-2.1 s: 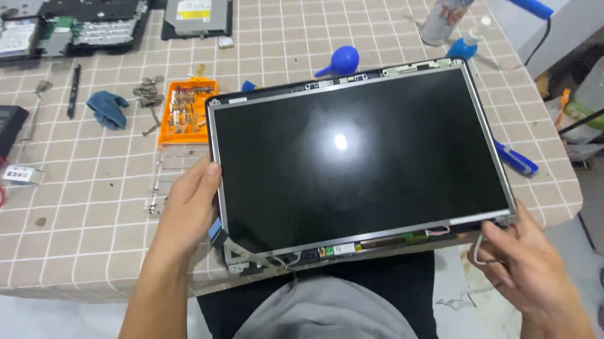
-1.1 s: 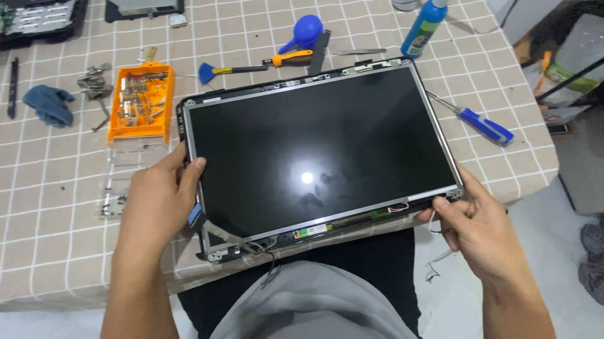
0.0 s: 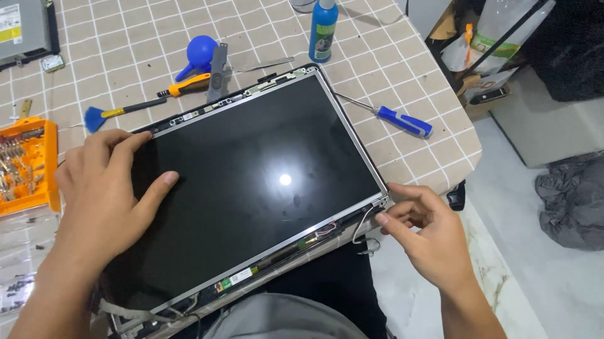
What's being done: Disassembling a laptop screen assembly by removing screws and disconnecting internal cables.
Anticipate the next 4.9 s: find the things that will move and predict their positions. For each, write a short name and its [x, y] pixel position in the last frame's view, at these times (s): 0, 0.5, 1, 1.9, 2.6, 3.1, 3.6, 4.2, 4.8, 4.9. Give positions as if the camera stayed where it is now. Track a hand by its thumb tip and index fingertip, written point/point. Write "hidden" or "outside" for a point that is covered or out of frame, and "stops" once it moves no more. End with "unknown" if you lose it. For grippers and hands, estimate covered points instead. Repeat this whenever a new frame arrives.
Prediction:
laptop screen assembly: [243, 196] [239, 201] [240, 198] [254, 188] [251, 191] [248, 195] [244, 194] [228, 198] [239, 200] [242, 199]
left hand: [172, 176]/[146, 137] [176, 166]/[146, 137] [170, 157]/[142, 145] [157, 146]/[139, 140] [157, 145]/[141, 138] [158, 149]/[146, 138] [158, 151]/[143, 138] [125, 270]/[120, 244] [181, 331]/[114, 284] [181, 324]/[112, 280]
right hand: [379, 217]/[385, 188] [378, 217]/[386, 193] [380, 218]/[385, 203] [405, 218]/[411, 202] [408, 199]/[417, 190] [392, 200]/[395, 192] [389, 200]/[400, 188] [362, 119]/[361, 108] [255, 66]/[251, 55] [253, 70]/[253, 62]

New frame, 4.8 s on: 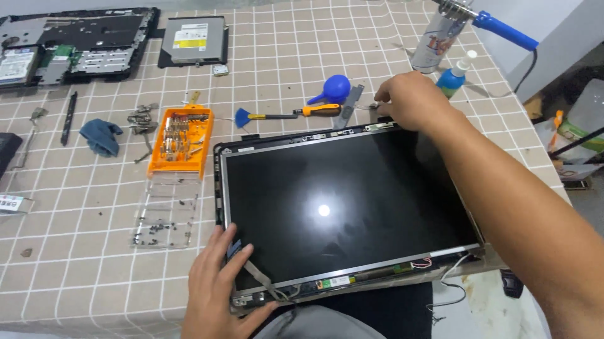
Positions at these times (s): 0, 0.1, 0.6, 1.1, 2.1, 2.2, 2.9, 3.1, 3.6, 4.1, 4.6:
laptop screen assembly: [344, 211] [346, 211] [352, 212] [349, 210] [340, 211] [339, 210] [328, 215] [324, 213] [322, 202] [332, 198] [328, 207]
metal tweezers: [368, 106] [369, 107] [389, 65] [361, 82] [386, 89] [385, 92] [412, 131] [424, 148] [454, 193] [429, 251] [446, 239]
flat grey pry tool: [348, 106] [348, 106] [348, 106] [343, 107] [360, 115] [366, 114] hidden hidden hidden hidden hidden
left hand: [280, 306]/[251, 246] [279, 300]/[247, 243] [281, 305]/[234, 241] [256, 301]/[198, 253] [239, 260]/[234, 259] [245, 259]/[237, 249] [226, 272]/[218, 268] [224, 269]/[218, 262] [212, 260]/[208, 247] [227, 252]/[221, 253] [199, 267]/[194, 241]
right hand: [380, 107]/[377, 98] [377, 110]/[376, 103] [387, 74]/[379, 63] [345, 93]/[350, 85] [370, 99]/[375, 101] [375, 101]/[375, 99] [384, 110]/[387, 113] [390, 106]/[403, 115] [460, 205]/[445, 201] [438, 265]/[438, 245] [500, 211]/[501, 200]

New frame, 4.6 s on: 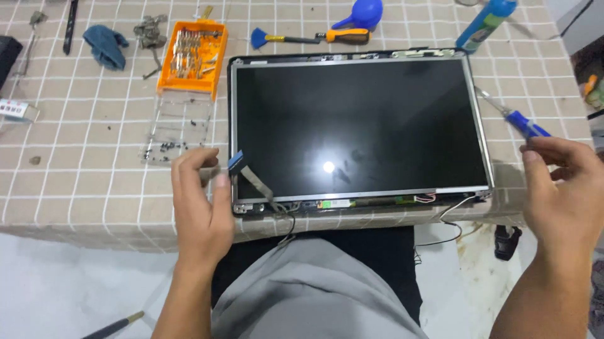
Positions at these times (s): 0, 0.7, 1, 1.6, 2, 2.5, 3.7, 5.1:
blue-handled screwdriver: [519, 121] [547, 126] [532, 144] [358, 188] [364, 186] [334, 189] [345, 204] [334, 183]
metal tweezers: [478, 173] [504, 158] stops
left hand: [222, 177]/[216, 153] [306, 211]/[285, 183] [309, 205]/[298, 211] [307, 200]/[303, 209] [311, 202]/[309, 206] [315, 204]/[310, 204] [315, 206]/[315, 205] [319, 212]/[315, 206]
right hand: [535, 153]/[538, 142] [546, 139]/[566, 133] [550, 161]/[558, 165] [348, 205]/[391, 150] [351, 201]/[391, 148] [344, 201]/[350, 169] [362, 230]/[363, 197] [359, 164]/[336, 144]

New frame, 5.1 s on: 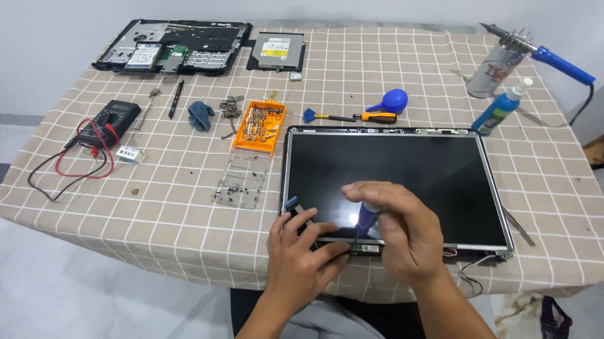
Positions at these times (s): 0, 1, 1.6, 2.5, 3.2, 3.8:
blue-handled screwdriver: [364, 222] [370, 216] [373, 221] [504, 192] [505, 210] [501, 212]
left hand: [348, 253]/[345, 248] [349, 243]/[351, 241] [350, 248]/[356, 243] [362, 232]/[357, 244] [360, 241]/[366, 244] [367, 250]/[360, 245]
right hand: [382, 211]/[366, 196] [391, 208]/[376, 198] [376, 234]/[388, 212] [575, 192]/[581, 182] [563, 206]/[557, 205] [565, 207]/[556, 205]

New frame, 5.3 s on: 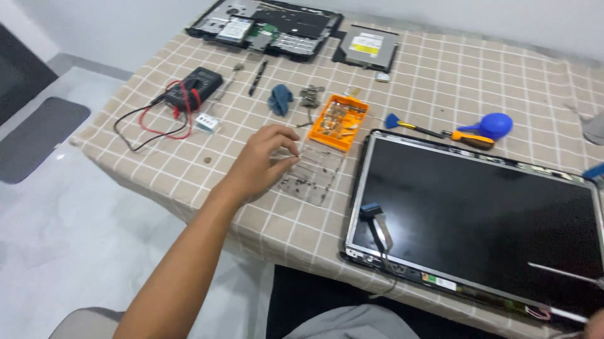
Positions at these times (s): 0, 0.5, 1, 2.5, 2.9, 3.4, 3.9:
left hand: [298, 161]/[293, 156] [291, 168]/[293, 163] [307, 163]/[317, 155] [502, 310]/[515, 302] [505, 313]/[518, 303] [520, 299]/[534, 296] [530, 309]/[530, 302]

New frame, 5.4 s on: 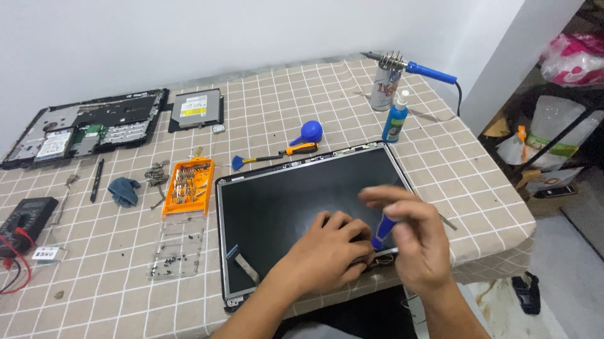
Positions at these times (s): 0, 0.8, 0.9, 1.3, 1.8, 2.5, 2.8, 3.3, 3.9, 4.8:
blue-handled screwdriver: [381, 236] [382, 241] [385, 240] [387, 243] [386, 236] [393, 232] [391, 231] [393, 244] [452, 222] hidden
left hand: [363, 264]/[365, 258] [364, 269]/[365, 262] [367, 267]/[368, 257] [370, 263]/[368, 257] [362, 266]/[363, 260] [355, 264]/[359, 260] [355, 264]/[359, 261] [362, 268]/[366, 265] [349, 252]/[351, 250] [142, 272]/[134, 263]
right hand: [398, 224]/[390, 213] [389, 243]/[392, 220] [405, 230]/[394, 216] [408, 234]/[398, 218] [393, 230]/[393, 211] [411, 221]/[407, 201] [405, 223]/[407, 200] [403, 244]/[409, 221] [511, 206]/[512, 197] unknown

